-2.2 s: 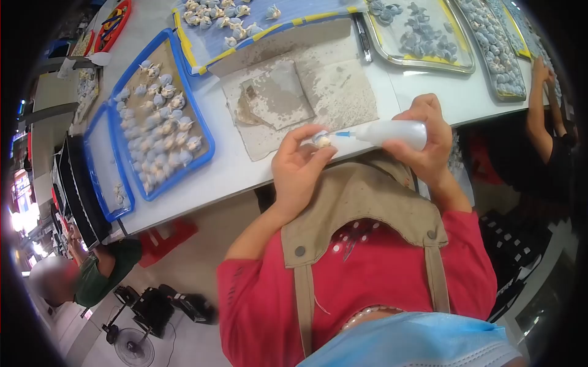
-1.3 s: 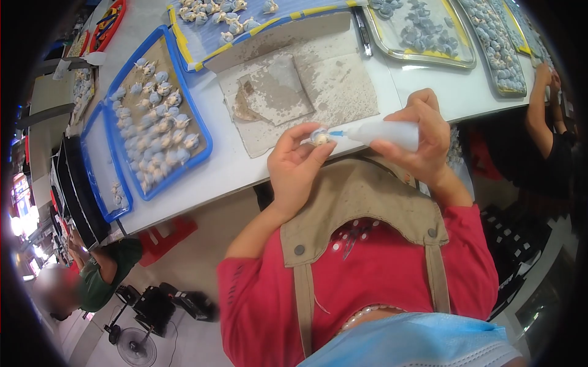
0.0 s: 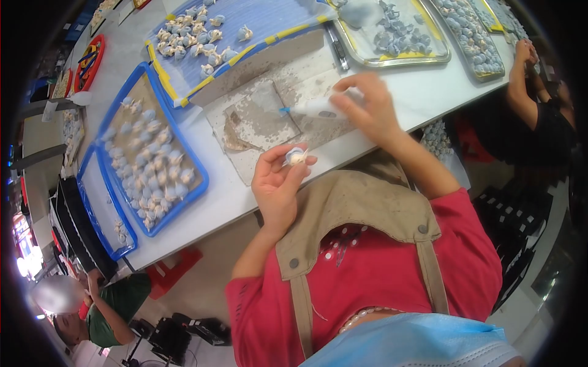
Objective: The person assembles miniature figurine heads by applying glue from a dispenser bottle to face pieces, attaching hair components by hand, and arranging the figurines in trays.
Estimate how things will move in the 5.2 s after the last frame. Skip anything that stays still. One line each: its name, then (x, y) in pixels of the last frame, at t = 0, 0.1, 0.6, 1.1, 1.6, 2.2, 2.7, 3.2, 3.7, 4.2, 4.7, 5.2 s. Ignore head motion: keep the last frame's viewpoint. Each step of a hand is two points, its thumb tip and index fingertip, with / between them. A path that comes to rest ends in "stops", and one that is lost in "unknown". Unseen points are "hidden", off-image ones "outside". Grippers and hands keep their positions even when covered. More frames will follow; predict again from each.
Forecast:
miniature figurine head: (296, 157) (296, 156) (310, 156) (318, 160) (318, 157) (318, 163) (315, 156) (329, 162) (343, 169) (326, 170) hidden hidden
gray-blue figurine hair piece: hidden hidden hidden (363, 20) (374, 35) (320, 160) (315, 154) (330, 160) (343, 169) (326, 170) hidden hidden
left hand: (302, 166)/(290, 146) (302, 164)/(291, 144) (316, 165)/(304, 144) (322, 167)/(312, 146) (323, 166)/(313, 141) (318, 165)/(313, 140) (318, 164)/(312, 140) (329, 172)/(323, 147) (342, 181)/(342, 159) (330, 180)/(327, 159) (170, 160)/(154, 151) (138, 185)/(127, 179)
right hand: (339, 96)/(344, 88) (358, 69)/(364, 62) (369, 27)/(369, 14) (360, 25)/(365, 15) (372, 43)/(363, 32) (332, 170)/(312, 153) (333, 161)/(334, 153) (341, 168)/(330, 130) (352, 184)/(333, 155) (331, 177)/(312, 152) (275, 167)/(261, 154) (288, 115)/(275, 109)

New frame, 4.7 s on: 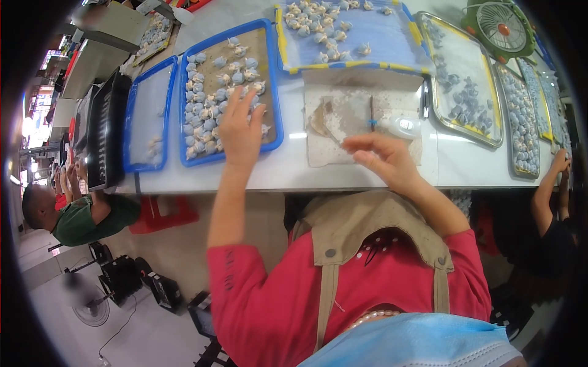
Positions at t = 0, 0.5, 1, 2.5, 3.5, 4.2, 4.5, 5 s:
blue tray with white liner: (150, 115) (150, 115) (146, 118) (126, 62) outside outside (398, 3) (415, 4)
brown-lined blue tray of figurine heads: (230, 92) (230, 92) (230, 92) (230, 92) (223, 93) (163, 101) (163, 109) (163, 109)
left hand: (262, 106)/(253, 90) (213, 111)/(204, 100) (135, 156)/(141, 154) (146, 113)/(139, 114) (266, 94)/(264, 76) (196, 103)/(197, 93) (243, 49)/(241, 46) (271, 30)/(273, 34)
right hand: (358, 157)/(349, 142) (387, 124)/(377, 115) (340, 139)/(332, 133) (367, 122)/(357, 118) (419, 9)/(420, 14) (448, 24)/(445, 26) (453, 28)/(447, 29) (464, 31)/(458, 33)

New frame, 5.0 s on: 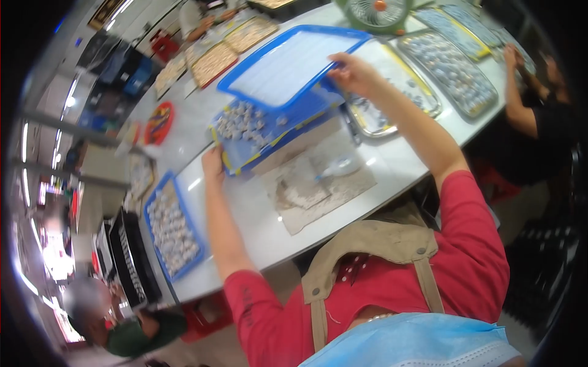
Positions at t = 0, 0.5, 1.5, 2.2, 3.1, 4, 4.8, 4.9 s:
white glue bottle with blue tip: (341, 168) (341, 168) (341, 168) hidden hidden (332, 150) (359, 168) (366, 172)
blue tray with white liner: (292, 66) (265, 76) (256, 99) stops
yellow-taped blue tray of figurine heads: (271, 124) (222, 170) (228, 193) (237, 200) stops
miniature figurine head: hidden hidden hidden hidden hidden (248, 200) (329, 198) (331, 198)
left hand: (220, 145)/(224, 146) (216, 214)/(219, 218) (243, 234)/(246, 238) (231, 234)/(220, 225) (222, 217)/(213, 212) (254, 207)/(245, 194) (328, 201)/(327, 188) (332, 201)/(327, 188)
right hand: (331, 57)/(331, 61) (270, 72)/(273, 74) (303, 133)/(303, 130) (262, 212)/(248, 207) (260, 198)/(253, 190) (342, 143)/(340, 132) (362, 173)/(362, 159) (368, 179)/(368, 162)

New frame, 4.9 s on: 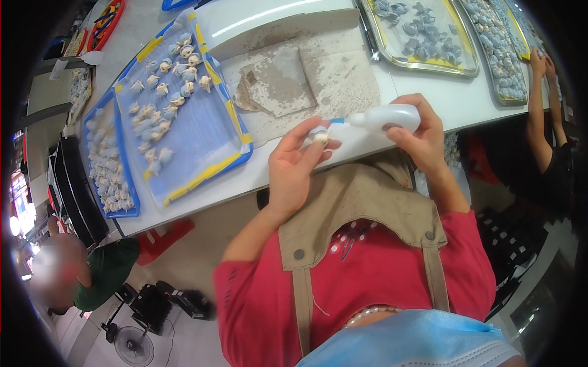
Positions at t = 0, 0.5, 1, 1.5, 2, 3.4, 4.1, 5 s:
white glue bottle with blue tip: (386, 118) (392, 150) (376, 162) (375, 159) (381, 151) (347, 72) stops
miniature figurine head: (320, 137) (318, 143) (315, 146) (314, 147) (315, 146) (331, 141) (332, 146) (334, 145)
gray-blue figurine hair piece: hidden hidden hidden hidden hidden (413, 41) (338, 144) (336, 144)
left hand: (321, 143)/(316, 119) (327, 156)/(314, 130) (322, 159)/(312, 133) (320, 159)/(311, 136) (321, 156)/(313, 136) (336, 147)/(332, 124) (327, 144)/(335, 125) (337, 152)/(338, 128)
right hand: (387, 130)/(391, 104) (377, 162)/(398, 136) (360, 172)/(384, 147) (361, 167)/(383, 146) (369, 158)/(389, 140) (410, 42)/(406, 29) (333, 160)/(340, 134) (353, 149)/(358, 139)

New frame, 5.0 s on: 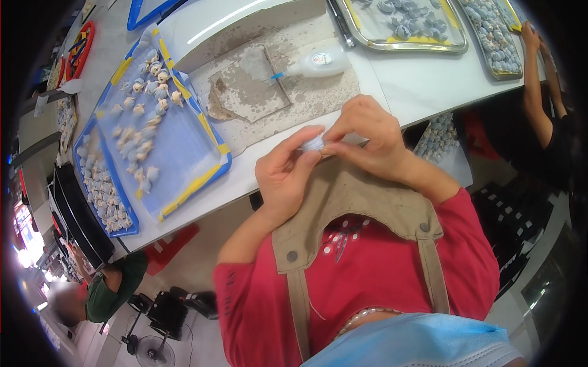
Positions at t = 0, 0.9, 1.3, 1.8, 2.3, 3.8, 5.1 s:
white glue bottle with blue tip: (318, 63) (318, 63) (318, 63) (318, 63) (321, 68) (352, 151) (326, 75)
miniature figurine head: (313, 144) (321, 169) (308, 168) (205, 147) stops
gray-blue figurine hair piece: (314, 143) (321, 169) (309, 168) (207, 145) stops
miniature figurine head: (176, 97) (176, 97) (176, 97) (176, 97) (211, 132) (292, 146) (285, 146)
left hand: (314, 154)/(313, 128) (323, 181)/(327, 160) (300, 181)/(298, 159) (182, 125)/(170, 112) (217, 137)/(207, 115) (295, 156)/(286, 135) (281, 155)/(278, 132)
right hand: (330, 148)/(334, 137) (327, 190)/(306, 155) (307, 187)/(282, 149) (337, 97)/(329, 86) (330, 78)/(329, 52) (338, 157)/(359, 137) (329, 72)/(335, 62)

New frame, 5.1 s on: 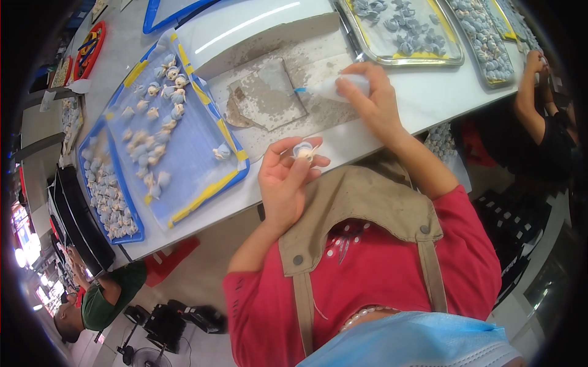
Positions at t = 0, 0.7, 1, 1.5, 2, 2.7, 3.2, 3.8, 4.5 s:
white glue bottle with blue tip: (341, 88) (336, 80) (336, 80) (336, 80) (336, 80) (336, 80) (336, 80) (338, 78) (376, 103)
miniature figurine head: (304, 152) (315, 142) (318, 147) (315, 155) (335, 162) (337, 174) (217, 172) (216, 166) (216, 166)
gray-blue figurine hair piece: hidden (353, 73) (321, 144) (316, 153) (335, 162) (336, 174) (218, 170) (217, 163) (217, 163)
left hand: (303, 159)/(299, 139) (319, 153)/(309, 127) (324, 157)/(314, 128) (319, 162)/(317, 138) (341, 176)/(337, 142) (340, 184)/(344, 163) (227, 176)/(208, 157) (180, 112)/(164, 92) (316, 148)/(318, 130)
right hand: (344, 85)/(350, 76) (360, 80)/(361, 63) (336, 156)/(336, 143) (332, 161)/(335, 154) (350, 173)/(328, 132) (346, 188)/(326, 159) (324, 175)/(304, 141) (350, 72)/(354, 51) (381, 110)/(380, 95)

